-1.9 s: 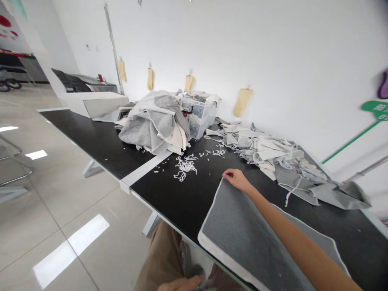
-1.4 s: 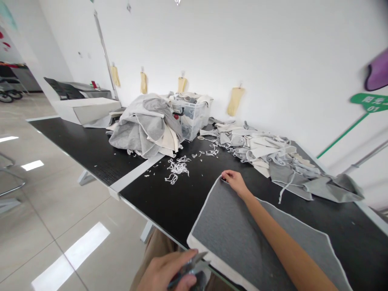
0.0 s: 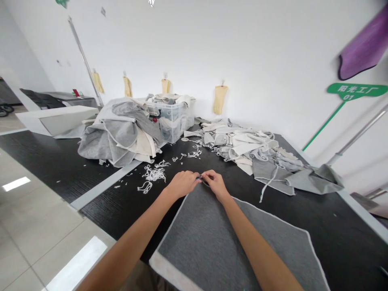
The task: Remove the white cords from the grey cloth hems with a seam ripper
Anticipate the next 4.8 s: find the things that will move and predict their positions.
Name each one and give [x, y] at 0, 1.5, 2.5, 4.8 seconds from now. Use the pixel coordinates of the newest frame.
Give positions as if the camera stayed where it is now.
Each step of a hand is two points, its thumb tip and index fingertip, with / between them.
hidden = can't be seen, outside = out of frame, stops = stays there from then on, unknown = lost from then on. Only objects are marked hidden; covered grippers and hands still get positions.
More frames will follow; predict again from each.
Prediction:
dark grey cloth with white hem: [227, 247] [224, 234] [224, 234] hidden
small thread snips: [199, 178] [157, 215] [144, 223] hidden
left hand: [200, 181]/[198, 176] [156, 220]/[160, 208] [144, 228]/[150, 215] unknown
right hand: [203, 174]/[201, 177] [194, 163]/[195, 166] [153, 163]/[150, 163] unknown

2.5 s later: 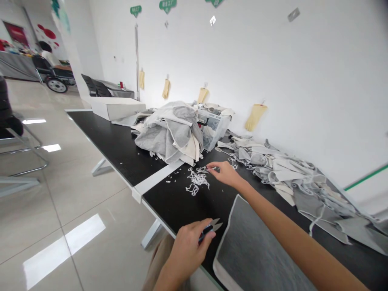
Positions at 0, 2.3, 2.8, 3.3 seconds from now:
dark grey cloth with white hem: [258, 255] hidden [177, 116] [177, 116]

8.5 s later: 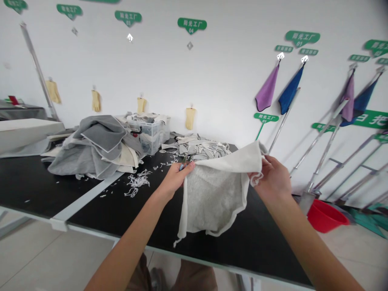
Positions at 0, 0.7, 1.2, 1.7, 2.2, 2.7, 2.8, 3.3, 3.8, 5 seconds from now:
light grey cloth with white hem: [215, 192] [198, 216] [198, 216] [199, 216] [200, 216] [200, 216] [200, 216] [200, 216] [200, 215] [199, 209]
small thread snips: [184, 165] hidden hidden [184, 174] [190, 182] [182, 177] [182, 177] [184, 177] [187, 177] hidden
left hand: [194, 163]/[190, 175] [187, 188]/[186, 177] [198, 180]/[194, 180] [185, 176]/[181, 177] [189, 181]/[187, 180] [183, 179]/[180, 177] [183, 179]/[180, 177] [184, 178]/[181, 176] [185, 178]/[186, 175] [198, 167]/[200, 170]
right hand: [257, 156]/[251, 155] [211, 193]/[210, 188] [217, 192]/[213, 189] [219, 193]/[216, 187] [214, 193]/[211, 190] [219, 192]/[215, 190] [218, 192]/[215, 190] [219, 186]/[217, 185] [206, 174]/[209, 174] [213, 166]/[213, 170]

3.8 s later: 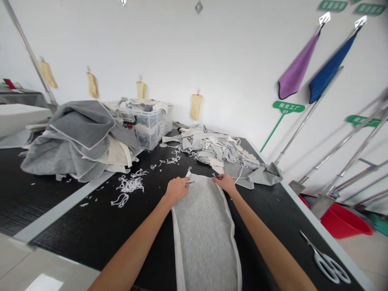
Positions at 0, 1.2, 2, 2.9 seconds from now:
light grey cloth with white hem: [205, 233] [203, 229] [204, 222] [204, 222]
small thread snips: [190, 183] hidden [214, 173] [216, 172]
left hand: [188, 184]/[189, 180] [205, 173]/[206, 175] [219, 175]/[218, 172] [220, 174]/[217, 173]
right hand: [213, 178]/[217, 178] [224, 171]/[223, 175] [223, 169]/[222, 172] [222, 169]/[221, 171]

